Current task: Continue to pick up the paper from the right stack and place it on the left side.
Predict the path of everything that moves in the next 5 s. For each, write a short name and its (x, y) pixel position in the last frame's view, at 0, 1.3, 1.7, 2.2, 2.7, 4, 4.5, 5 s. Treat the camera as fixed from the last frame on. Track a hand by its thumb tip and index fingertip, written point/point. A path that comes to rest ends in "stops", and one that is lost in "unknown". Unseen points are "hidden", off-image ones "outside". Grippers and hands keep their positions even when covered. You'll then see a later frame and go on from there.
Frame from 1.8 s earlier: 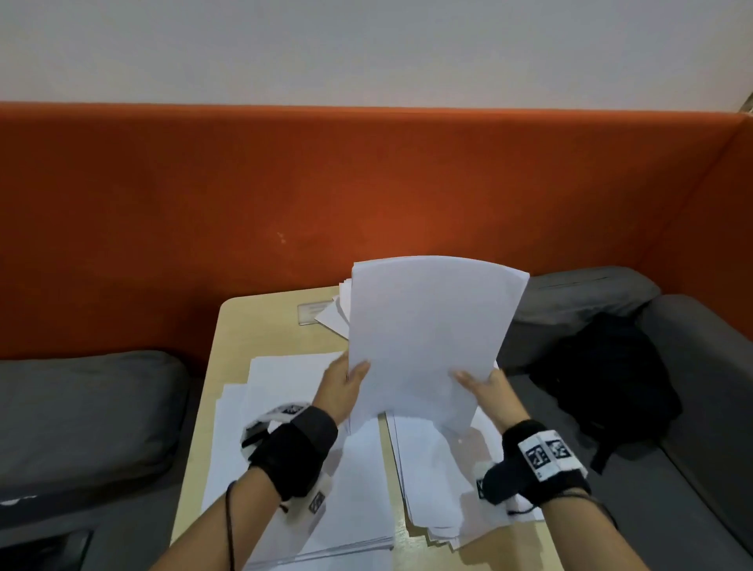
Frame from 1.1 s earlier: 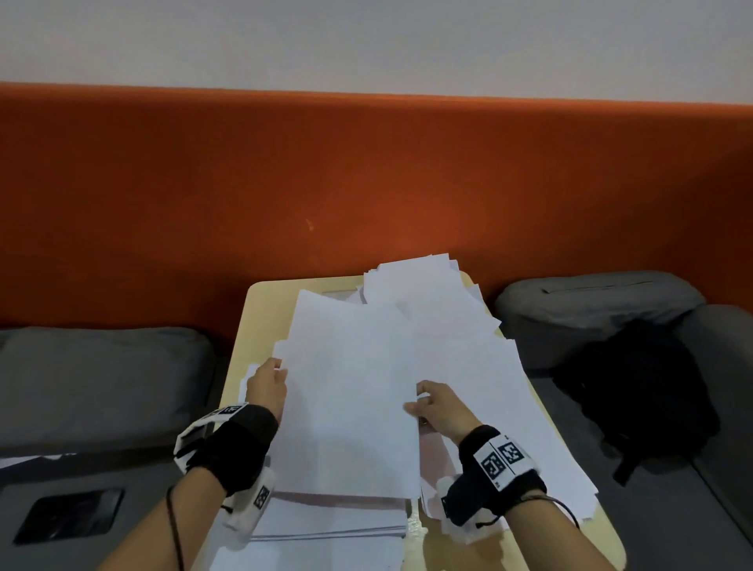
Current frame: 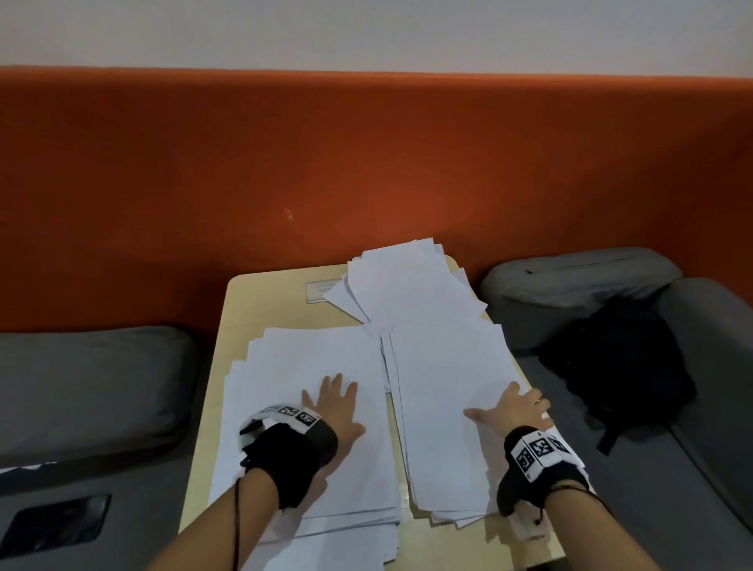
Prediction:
bunch of white paper sheets: (453, 410) (471, 344) (479, 345) (450, 316) (331, 403) (327, 386) stops
bunch of white paper sheets: hidden hidden (508, 448) (508, 448) (508, 448) (518, 325) (550, 316) (572, 276)
left hand: (363, 423)/(352, 378) (409, 354)/(419, 327) (413, 318)/(419, 300) (381, 309)/(388, 296) (272, 388)/(267, 385) (414, 333)/(409, 318) (421, 298)/(428, 286) (423, 349)/(430, 346)
right hand: (466, 408)/(517, 387) (502, 366)/(505, 354) (514, 333)/(515, 325) (494, 369)/(500, 370) (480, 397)/(511, 370) (517, 332)/(510, 317) (521, 304)/(516, 293) (562, 279)/(560, 273)

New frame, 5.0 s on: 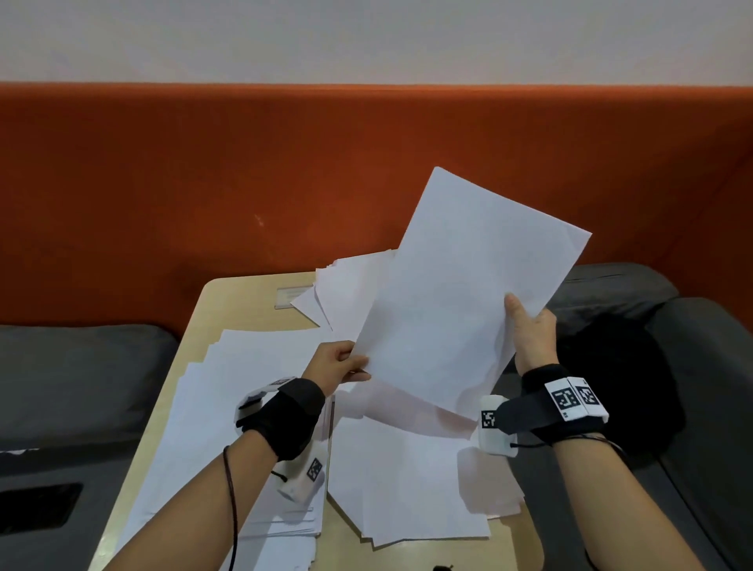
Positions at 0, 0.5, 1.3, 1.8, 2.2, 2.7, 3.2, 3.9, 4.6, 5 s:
bunch of white paper sheets: (465, 292) (473, 293) (415, 303) (389, 316) (268, 366) (202, 418) stops
bunch of white paper sheets: (406, 465) (406, 465) (406, 465) (406, 465) (406, 465) (406, 465) (406, 465) (384, 371) (404, 349) (412, 344)
left hand: (365, 359)/(371, 357) (363, 359)/(359, 365) (365, 334)/(368, 322) (338, 318)/(349, 309) (231, 349)/(230, 345) (281, 387)/(270, 351) (345, 427)/(333, 385) (347, 398)/(354, 381) (340, 397)/(344, 394) (347, 401)/(351, 403)
right hand: (507, 295)/(511, 288) (514, 302)/(519, 293) (472, 301)/(467, 292) (449, 348)/(449, 339) (430, 383)/(434, 380) (432, 412)/(470, 376) (432, 412)/(473, 390) (442, 352)/(445, 336) (465, 337)/(471, 325) (467, 333)/(473, 320)

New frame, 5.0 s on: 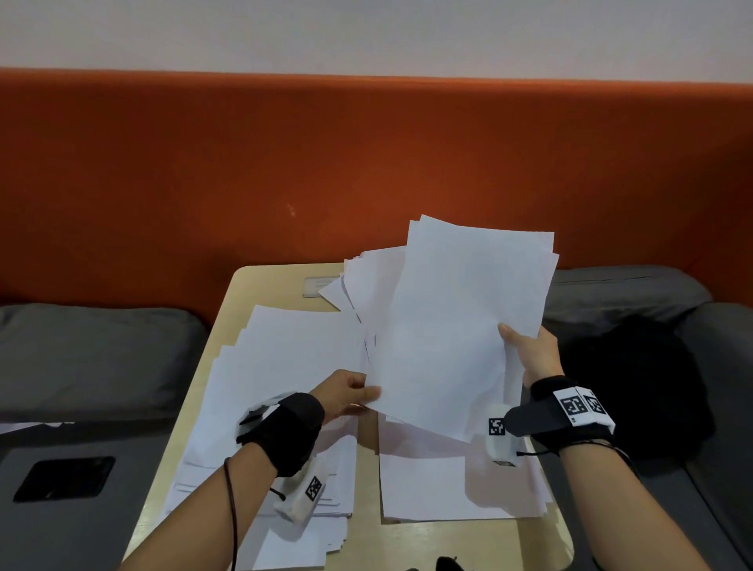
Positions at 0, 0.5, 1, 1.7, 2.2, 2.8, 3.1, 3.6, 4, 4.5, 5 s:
bunch of white paper sheets: (459, 330) (447, 287) (445, 311) (443, 312) (462, 257) (371, 323) (300, 375) (289, 375) stops
bunch of white paper sheets: (447, 471) (447, 471) (447, 471) (447, 471) (447, 471) (447, 471) (447, 471) (447, 471) (447, 471) (431, 406) (454, 292)
left hand: (378, 388)/(383, 390) (387, 300)/(385, 280) (389, 271)/(386, 264) (384, 320)/(387, 314) (376, 334)/(384, 329) (325, 328)/(327, 316) (255, 370)/(247, 360) (338, 376)/(325, 337) (355, 414)/(338, 373) (362, 395)/(345, 361) (381, 283)/(388, 274)
right hand: (499, 326)/(505, 314) (477, 304)/(477, 290) (489, 287)/(492, 268) (466, 331)/(464, 320) (486, 315)/(487, 300) (428, 368)/(426, 360) (459, 393)/(477, 374) (461, 406)/(499, 375) (459, 411)/(498, 377) (483, 368)/(479, 369) (495, 296)/(492, 282)

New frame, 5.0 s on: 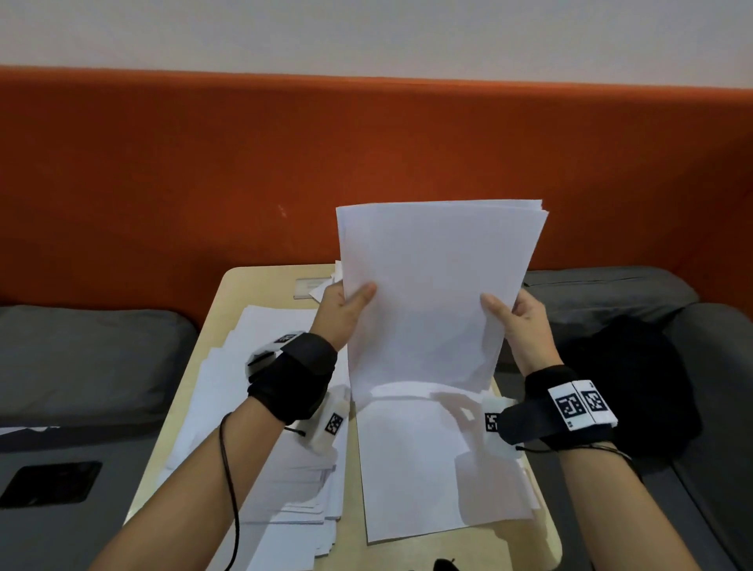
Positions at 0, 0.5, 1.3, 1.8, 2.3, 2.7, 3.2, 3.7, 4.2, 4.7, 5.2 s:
bunch of white paper sheets: (432, 294) (427, 312) (434, 307) (413, 245) (378, 259) (303, 328) (275, 366) stops
bunch of white paper sheets: (435, 447) (435, 447) (435, 447) (435, 447) (435, 447) (435, 447) (435, 447) (435, 447) (435, 447) (435, 447) (382, 411)
left hand: (370, 285)/(378, 275) (365, 271)/(371, 271) (367, 289)/(378, 282) (344, 293)/(353, 290) (316, 295)/(317, 294) (240, 349)/(240, 342) (267, 362)/(246, 322) (367, 416)/(338, 369) (367, 416)/(340, 370) stops
right hand: (484, 298)/(481, 283) (492, 276)/(483, 270) (487, 298)/(478, 292) (455, 328)/(447, 318) (430, 332)/(426, 330) (437, 367)/(442, 365) (439, 399)/(469, 375) (440, 401)/(483, 378) (439, 405)/(487, 378) (440, 407)/(487, 381) (441, 399)/(472, 389)

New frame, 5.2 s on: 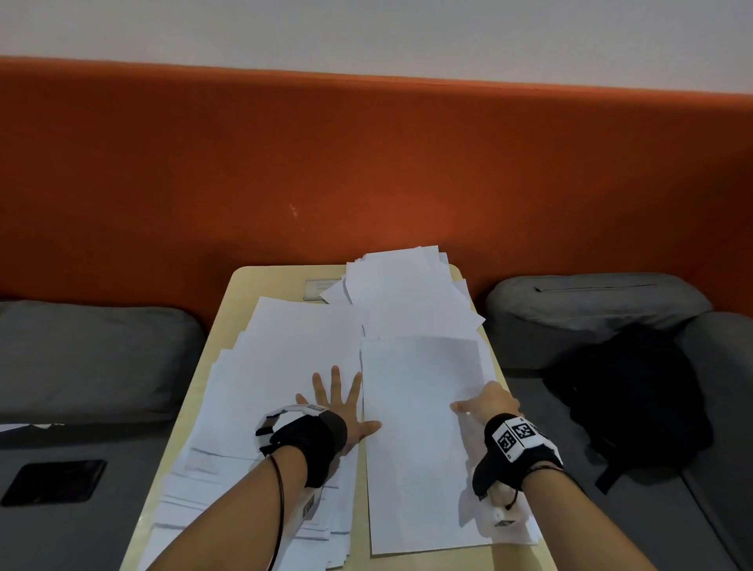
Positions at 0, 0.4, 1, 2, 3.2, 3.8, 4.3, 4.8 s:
bunch of white paper sheets: (424, 436) (425, 437) (424, 435) (461, 331) (453, 315) (434, 221) (335, 281) (293, 370)
left hand: (379, 423)/(356, 375) (381, 424)/(359, 377) (382, 424)/(358, 375) (379, 265)/(382, 252) (385, 286)/(392, 277) (355, 290)/(363, 294) (263, 330)/(267, 328) (245, 404)/(228, 368)
right hand: (454, 407)/(486, 397) (457, 407)/(490, 388) (464, 385)/(468, 378) (496, 283)/(492, 274) (502, 296)/(497, 290) (476, 309)/(468, 294) (442, 342)/(441, 343) (433, 403)/(454, 380)

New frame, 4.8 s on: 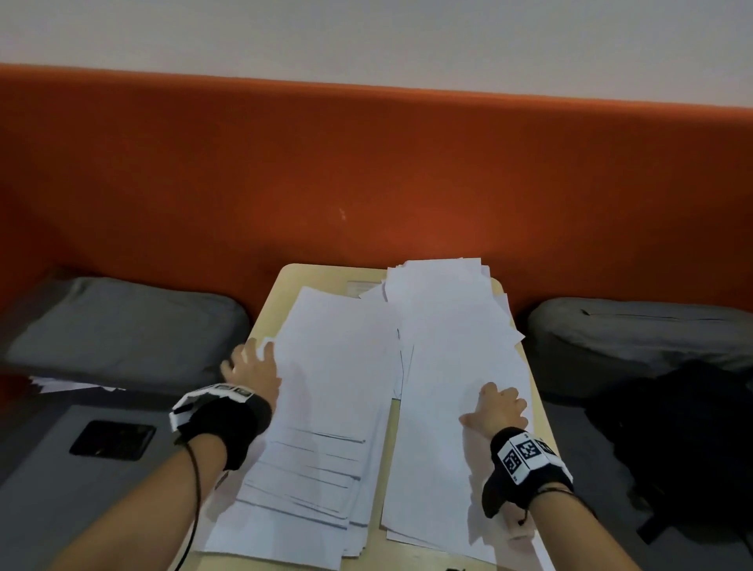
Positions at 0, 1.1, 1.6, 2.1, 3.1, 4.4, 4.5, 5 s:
bunch of white paper sheets: (456, 438) (462, 412) (489, 307) (467, 420) (485, 347) (519, 349) (520, 345) (515, 353)
left hand: (282, 390)/(270, 354) (386, 400)/(361, 360) (420, 296)/(417, 279) (416, 389)/(404, 378) (417, 322)/(417, 303) (414, 255)/(424, 273) (421, 256)/(432, 258) (434, 263)/(429, 253)
right hand: (462, 414)/(485, 394) (503, 383)/(502, 372) (530, 307)/(534, 295) (495, 412)/(519, 403) (522, 338)/(535, 325) (558, 285)/(545, 292) (563, 281)/(545, 290) (539, 288)/(543, 273)

